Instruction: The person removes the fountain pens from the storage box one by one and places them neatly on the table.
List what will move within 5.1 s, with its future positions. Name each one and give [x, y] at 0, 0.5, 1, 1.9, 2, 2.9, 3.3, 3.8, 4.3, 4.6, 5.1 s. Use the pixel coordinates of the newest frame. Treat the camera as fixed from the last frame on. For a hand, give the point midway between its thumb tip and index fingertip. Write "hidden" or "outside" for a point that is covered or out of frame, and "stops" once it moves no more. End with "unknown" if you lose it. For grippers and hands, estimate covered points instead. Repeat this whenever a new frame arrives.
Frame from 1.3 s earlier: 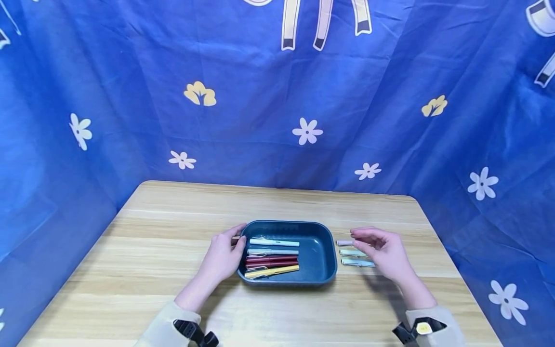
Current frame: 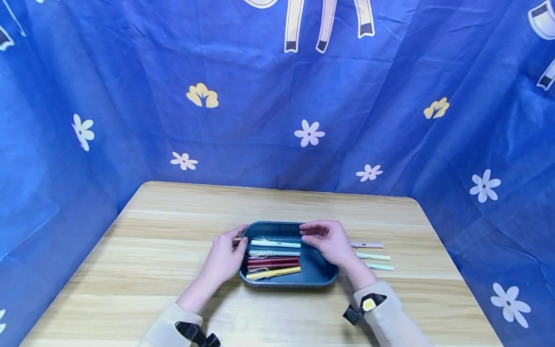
mint green fountain pen: [277, 244] [277, 244] [277, 244] [276, 248] [276, 248] [277, 245] [277, 245] [275, 242] [275, 241] [278, 238] [290, 236]
right hand: [287, 234] [276, 239] [273, 244] [274, 242] [274, 242] [274, 246] [273, 247] [271, 243] [271, 240] [274, 237] [288, 235]

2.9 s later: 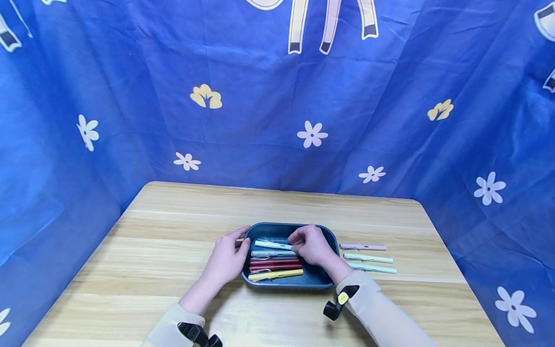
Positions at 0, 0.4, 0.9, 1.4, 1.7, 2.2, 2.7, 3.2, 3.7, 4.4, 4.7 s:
mint green fountain pen: [279, 246] [279, 246] [277, 243] [277, 242] [280, 240] [292, 238] [313, 239] [342, 244] [365, 255] [382, 272] [384, 276]
right hand: [276, 247] [275, 248] [273, 243] [273, 241] [277, 238] [290, 236] [312, 237] [341, 243] [364, 254] [378, 270] [380, 277]

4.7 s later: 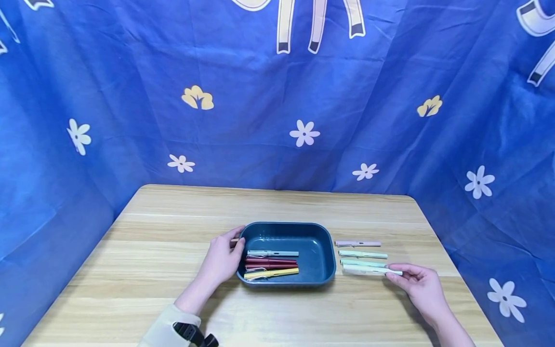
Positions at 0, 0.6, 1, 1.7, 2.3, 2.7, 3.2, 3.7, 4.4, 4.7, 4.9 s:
right hand: [374, 273] [372, 278] [369, 279] [368, 277] [371, 270] [355, 257] [325, 248] [296, 245] [276, 242] [271, 244] [270, 248]

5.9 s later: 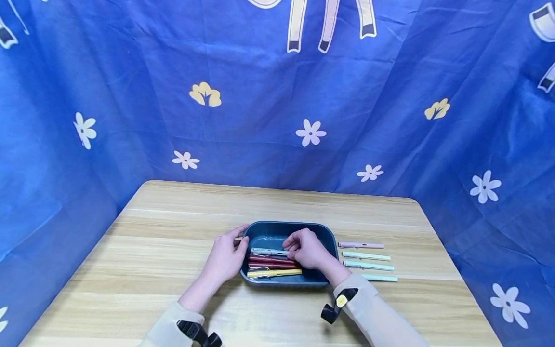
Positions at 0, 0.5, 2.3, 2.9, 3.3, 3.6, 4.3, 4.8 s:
grey-blue fountain pen: [276, 253] [277, 246] [304, 238] [322, 243] [334, 247] [348, 251] [376, 267] [385, 282]
right hand: [271, 253] [270, 246] [302, 236] [319, 242] [332, 248] [347, 252] [373, 269] [380, 283]

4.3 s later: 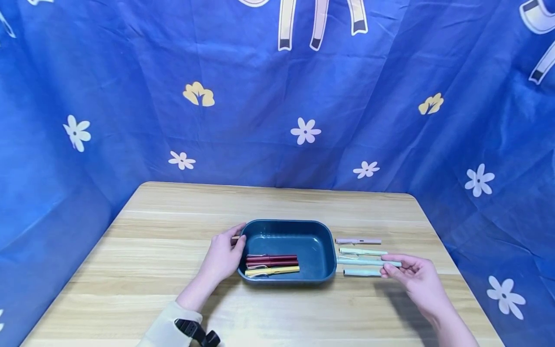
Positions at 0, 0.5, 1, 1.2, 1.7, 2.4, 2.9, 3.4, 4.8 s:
grey-blue fountain pen: [369, 262] [381, 277] [380, 287] stops
right hand: [369, 265] [377, 279] [376, 287] [373, 289] [372, 289] [375, 281] [356, 265] [324, 254] [269, 247]

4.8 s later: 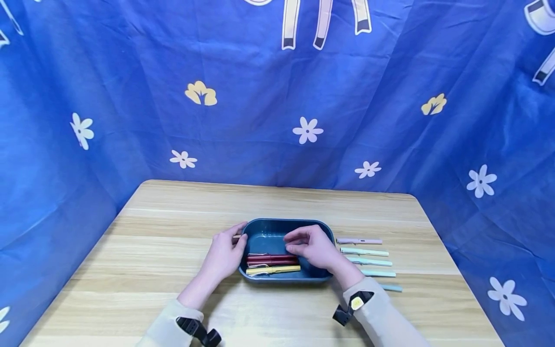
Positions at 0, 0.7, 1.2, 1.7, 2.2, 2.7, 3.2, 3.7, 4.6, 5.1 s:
dark red fountain pen: [272, 256] [272, 256] [273, 257] [272, 258] [273, 257] [274, 257] [274, 255] [275, 246] [291, 240] [313, 240]
right hand: [270, 245] [265, 249] [264, 254] [263, 259] [264, 255] [267, 256] [266, 255] [265, 243] [285, 239] [309, 240]

